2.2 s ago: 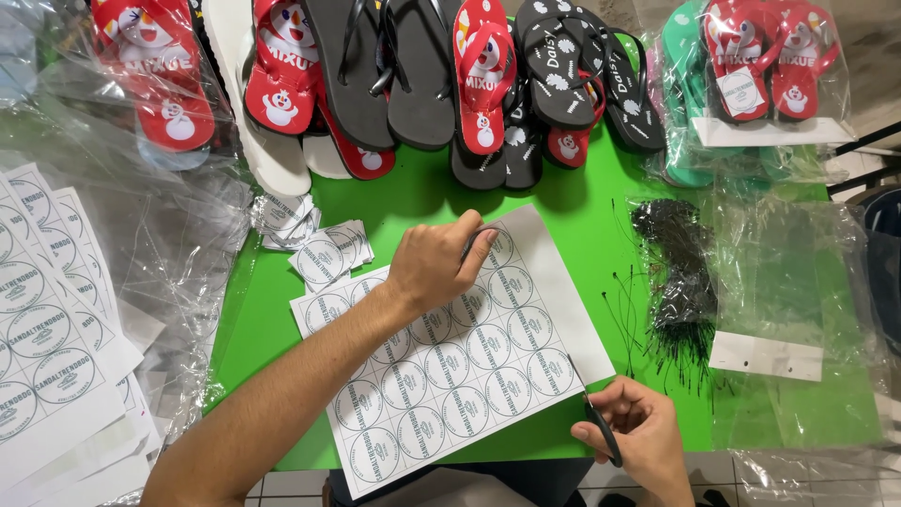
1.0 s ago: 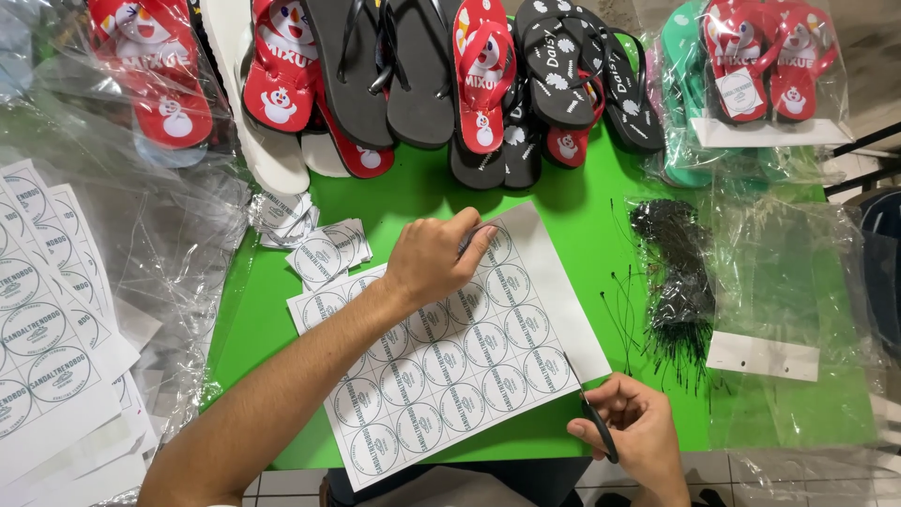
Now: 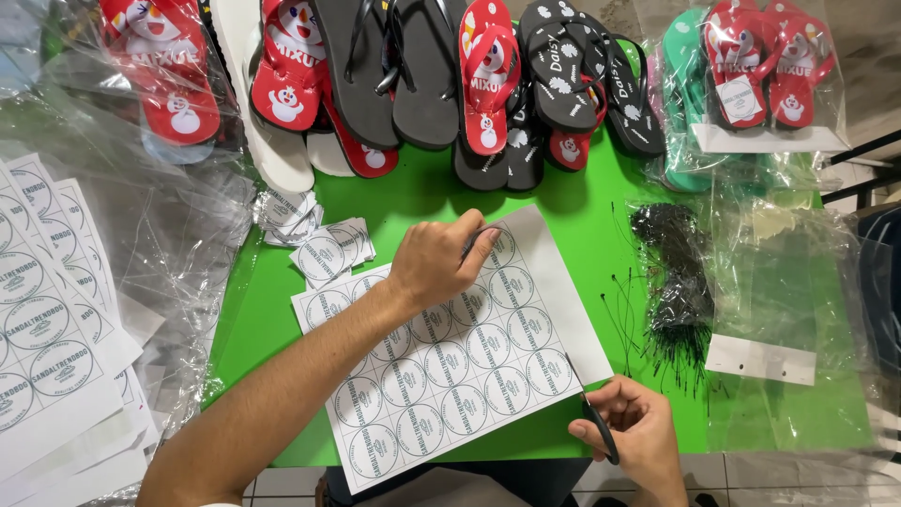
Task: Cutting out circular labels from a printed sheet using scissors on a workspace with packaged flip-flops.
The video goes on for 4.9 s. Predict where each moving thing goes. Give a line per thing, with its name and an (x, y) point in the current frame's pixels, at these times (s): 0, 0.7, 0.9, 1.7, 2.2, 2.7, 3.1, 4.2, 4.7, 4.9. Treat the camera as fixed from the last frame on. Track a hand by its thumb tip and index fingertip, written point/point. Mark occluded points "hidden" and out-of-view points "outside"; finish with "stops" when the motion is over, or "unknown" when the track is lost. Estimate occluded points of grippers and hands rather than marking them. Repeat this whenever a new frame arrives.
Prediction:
right hand: (570, 427)/(588, 408) (570, 428)/(588, 407) (571, 425)/(587, 406) (572, 426)/(587, 406) (569, 425)/(586, 406) (569, 425)/(586, 404) (569, 424)/(586, 405) (570, 421)/(611, 403) (564, 419)/(602, 372) (565, 421)/(594, 382)

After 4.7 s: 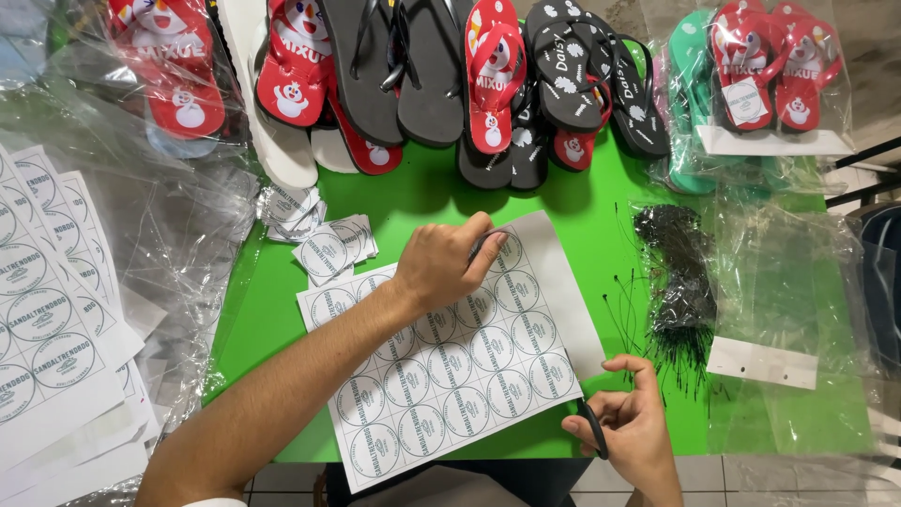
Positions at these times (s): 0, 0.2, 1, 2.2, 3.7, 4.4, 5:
right hand: (564, 419)/(603, 372) (566, 421)/(595, 382) (564, 425)/(575, 371) (561, 425)/(574, 373) (561, 423)/(575, 371) (562, 424)/(575, 370) (559, 425)/(569, 386)

